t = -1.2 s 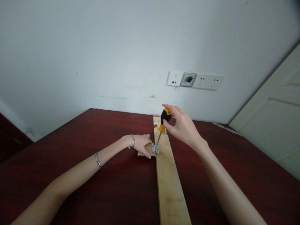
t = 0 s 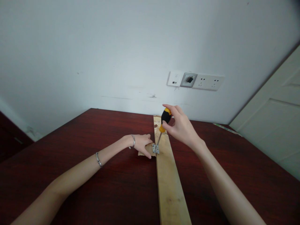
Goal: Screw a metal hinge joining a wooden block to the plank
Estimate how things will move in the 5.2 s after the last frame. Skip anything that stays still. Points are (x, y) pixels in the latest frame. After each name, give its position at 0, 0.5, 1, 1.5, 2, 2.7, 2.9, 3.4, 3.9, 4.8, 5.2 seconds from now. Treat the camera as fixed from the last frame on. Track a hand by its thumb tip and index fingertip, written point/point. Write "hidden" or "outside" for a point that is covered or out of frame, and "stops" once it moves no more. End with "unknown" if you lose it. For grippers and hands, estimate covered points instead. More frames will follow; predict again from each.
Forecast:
yellow and black screwdriver: (164, 123) (164, 123) (169, 120) (173, 117) (177, 116) (176, 117) (176, 117) (177, 118) (177, 117) (180, 116) (180, 116)
left hand: (151, 160)/(150, 146) (151, 160)/(150, 146) (151, 160)/(150, 146) (151, 157)/(153, 141) (156, 145)/(157, 144) (156, 146)/(157, 147) (156, 146)/(156, 147) (156, 146)/(156, 147) (156, 145)/(156, 145) (110, 122)/(110, 122) (96, 128)/(97, 127)
right hand: (164, 122)/(162, 106) (163, 120)/(163, 107) (170, 116)/(170, 100) (176, 113)/(175, 98) (179, 112)/(178, 96) (178, 114)/(176, 99) (178, 114)/(176, 99) (178, 114)/(176, 99) (178, 114)/(176, 99) (181, 112)/(181, 97) (180, 113)/(181, 98)

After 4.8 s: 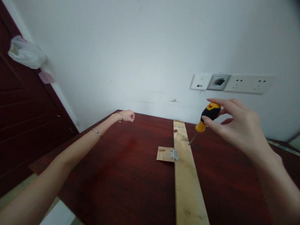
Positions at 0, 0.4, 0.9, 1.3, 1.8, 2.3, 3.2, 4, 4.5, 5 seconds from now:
yellow and black screwdriver: (205, 121) (205, 121) (203, 121) (199, 121) (199, 127) (191, 129) (188, 131) (187, 132) (185, 132) (188, 133)
left hand: (132, 121)/(132, 122) (121, 126)/(121, 126) (122, 128)/(123, 128) (131, 125)/(132, 123) (164, 131)/(169, 123) (169, 166)/(176, 146) stops
right hand: (206, 117)/(207, 101) (205, 117)/(206, 101) (203, 117)/(204, 102) (199, 119)/(201, 101) (203, 123)/(208, 105) (194, 126)/(198, 111) (190, 129)/(193, 113) (188, 130)/(191, 114) (187, 131)/(190, 114) (186, 131)/(185, 117)

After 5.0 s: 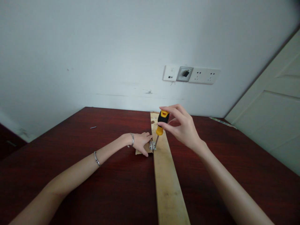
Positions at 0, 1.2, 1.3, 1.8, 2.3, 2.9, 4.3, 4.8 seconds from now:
left hand: (148, 158)/(153, 138) (148, 158)/(150, 143) stops

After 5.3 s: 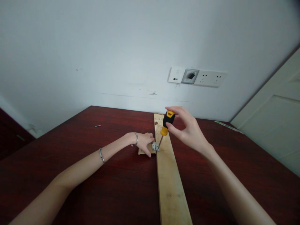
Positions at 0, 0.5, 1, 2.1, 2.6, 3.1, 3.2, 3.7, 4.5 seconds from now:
right hand: (168, 124)/(165, 110) (165, 125)/(165, 111) (164, 126)/(166, 111) (161, 123)/(158, 110) (165, 122)/(159, 109) (164, 121)/(160, 112) (163, 121)/(161, 115) (157, 122)/(159, 115) (162, 124)/(159, 114)

